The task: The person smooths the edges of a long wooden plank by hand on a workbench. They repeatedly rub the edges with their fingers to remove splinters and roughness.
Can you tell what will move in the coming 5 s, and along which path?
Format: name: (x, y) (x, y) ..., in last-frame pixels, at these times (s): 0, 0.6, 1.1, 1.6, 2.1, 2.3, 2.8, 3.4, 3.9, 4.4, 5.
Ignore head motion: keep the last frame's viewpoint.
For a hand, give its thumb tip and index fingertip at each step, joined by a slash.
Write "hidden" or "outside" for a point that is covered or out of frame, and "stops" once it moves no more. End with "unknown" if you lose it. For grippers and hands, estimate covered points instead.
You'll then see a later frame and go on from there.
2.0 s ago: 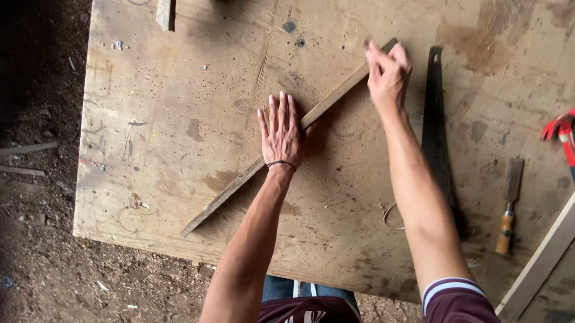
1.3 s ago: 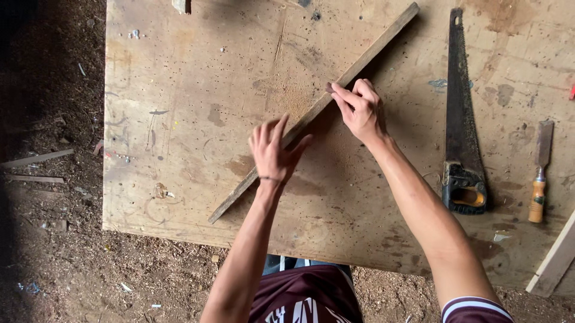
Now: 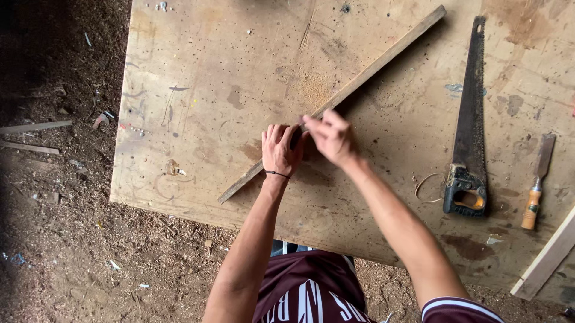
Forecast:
long thin wooden plank: (332, 104) (330, 104) (332, 106) (333, 104) (337, 98) (341, 95) (343, 93) (343, 94) (344, 95) (343, 101) (349, 87)
small piece of sandpaper: (303, 120) (357, 73) (359, 74) (348, 83) (314, 110) (325, 103) (294, 126) (326, 104) (300, 127) (313, 116) (317, 106)
left hand: (305, 134)/(296, 125) (308, 133)/(297, 124) (308, 133)/(297, 125) (309, 131)/(296, 124) (303, 143)/(290, 122) (285, 154)/(273, 141) (281, 152)/(273, 142) (284, 152)/(274, 141) (285, 151)/(269, 131) (279, 167)/(267, 154) (276, 160)/(266, 151)
right hand: (311, 119)/(313, 124) (348, 84)/(348, 88) (355, 81)/(354, 86) (345, 89)/(343, 92) (319, 118)/(319, 109) (324, 112)/(326, 103) (294, 133)/(293, 130) (317, 115)/(318, 113) (295, 135)/(295, 130) (310, 130)/(310, 116) (318, 121)/(317, 102)

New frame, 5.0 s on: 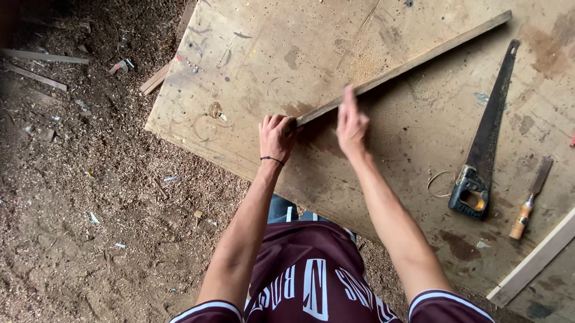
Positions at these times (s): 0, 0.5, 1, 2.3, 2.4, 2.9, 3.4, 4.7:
long thin wooden plank: (391, 74) (400, 72) (406, 71) (410, 70) (410, 69) (407, 70) (406, 68) (405, 63)
small piece of sandpaper: (349, 90) (314, 109) (312, 107) (333, 99) (351, 88) (350, 89) (368, 79) (329, 93)
left hand: (300, 128)/(294, 117) (293, 132)/(289, 119) (296, 131)/(292, 118) (293, 132)/(277, 99) (295, 131)/(279, 100) (290, 136)/(280, 105) (289, 133)/(283, 106) (295, 124)/(288, 111)
right hand: (345, 105)/(351, 86) (326, 120)/(325, 116) (325, 115)/(330, 120) (333, 112)/(330, 108) (342, 107)/(344, 95) (341, 107)/(343, 90) (361, 94)/(358, 111) (327, 111)/(335, 104)

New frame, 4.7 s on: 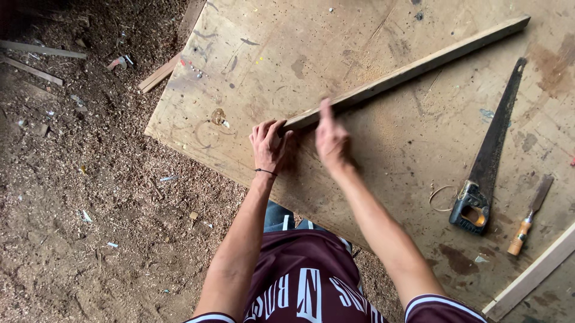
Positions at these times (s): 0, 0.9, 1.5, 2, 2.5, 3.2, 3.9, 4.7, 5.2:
long thin wooden plank: (402, 75) (403, 71) (399, 68) (404, 67) (404, 66) (407, 64) (404, 62) (400, 63) (399, 62)
small piece of sandpaper: (324, 102) (317, 108) (302, 116) (324, 100) (344, 92) (280, 125) (304, 110) (284, 128) (289, 134)
left hand: (290, 133)/(283, 120) (291, 135)/(282, 122) (290, 133)/(274, 117) (289, 140)/(276, 117) (290, 139)/(274, 115) (288, 136)/(270, 112) stops
right hand: (322, 120)/(330, 113) (342, 109)/(327, 117) (301, 131)/(316, 144) (325, 118)/(331, 98) (348, 103)/(356, 117) (296, 136)/(285, 120) (303, 124)/(310, 130) (300, 145)/(285, 126) (299, 152)/(289, 131)

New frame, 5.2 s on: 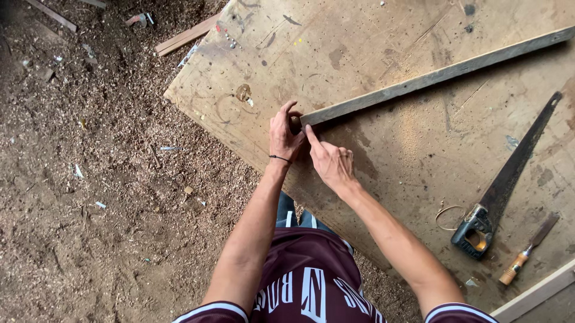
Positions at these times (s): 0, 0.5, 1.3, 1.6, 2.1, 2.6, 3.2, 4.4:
small piece of sandpaper: (306, 127) (302, 120) (316, 117) (424, 74) (367, 90) (361, 89) (441, 61) (300, 120)
left hand: (301, 127)/(294, 101) (303, 127)/(295, 103) (308, 128)/(303, 111) (310, 127)/(300, 109) (305, 125)/(297, 109) (304, 119)/(296, 106) (305, 117)/(299, 109) (295, 122)/(286, 101)
right hand: (313, 148)/(308, 125) (310, 140)/(305, 118) (327, 131)/(322, 114) (421, 88)/(429, 68) (369, 106)/(376, 131) (356, 104)/(351, 115) (426, 78)/(444, 59) (313, 139)/(301, 118)

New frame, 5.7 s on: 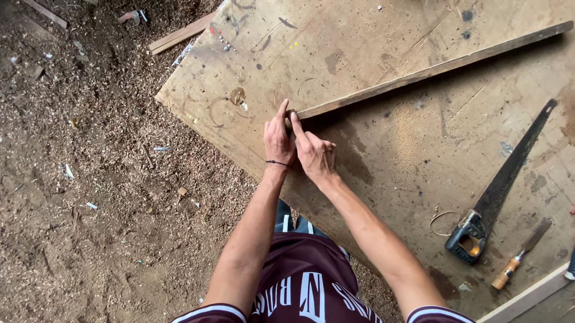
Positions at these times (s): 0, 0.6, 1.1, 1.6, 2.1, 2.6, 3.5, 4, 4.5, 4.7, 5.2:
long thin wooden plank: (431, 72) (430, 72) (430, 69) (431, 70) (433, 75) (422, 72) (393, 82) (382, 89) (359, 98) (360, 98) (346, 103)
small piece of sandpaper: (292, 114) (292, 114) (372, 83) (394, 77) (347, 94) (344, 92) (348, 92) (420, 74) (411, 78) (422, 73) (416, 74)
left hand: (293, 122)/(286, 99) (294, 120)/(287, 100) (295, 121)/(292, 102) (296, 121)/(296, 102) (310, 119)/(310, 107) (339, 111)/(340, 85) (342, 105)/(343, 87) (347, 110)/(342, 91) (344, 110)/(342, 97) (352, 110)/(349, 89) (361, 104)/(355, 93)
right hand: (300, 138)/(294, 113) (309, 139)/(295, 113) (363, 100)/(377, 79) (395, 93)/(402, 71) (351, 110)/(354, 128) (352, 116)/(349, 93) (358, 108)/(356, 90) (407, 89)/(423, 70) (416, 92)/(416, 88) (408, 93)/(423, 73) (415, 92)/(412, 86)

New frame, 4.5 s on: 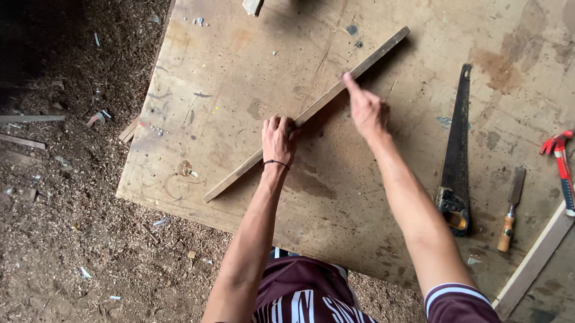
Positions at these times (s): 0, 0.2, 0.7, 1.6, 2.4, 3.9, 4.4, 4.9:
long thin wooden plank: (305, 115) (307, 115) (298, 123) (288, 132) (286, 132) (281, 136) (278, 138) (269, 138)
small piece of sandpaper: (346, 77) (353, 69) (348, 72) (314, 101) (354, 74) (376, 53) (359, 63) (356, 56)
left hand: (298, 130)/(291, 121) (305, 127)/(294, 111) (311, 119)/(301, 112) (311, 124)/(302, 108) (316, 117)/(302, 111) (309, 121)/(296, 111) (307, 121)/(294, 112) (324, 106)/(311, 85)
right hand: (355, 87)/(356, 83) (349, 91)/(354, 69) (355, 88)/(350, 84) (324, 112)/(319, 98) (351, 87)/(348, 79) (377, 59)/(374, 55) (360, 72)/(359, 63) (355, 67)/(355, 58)

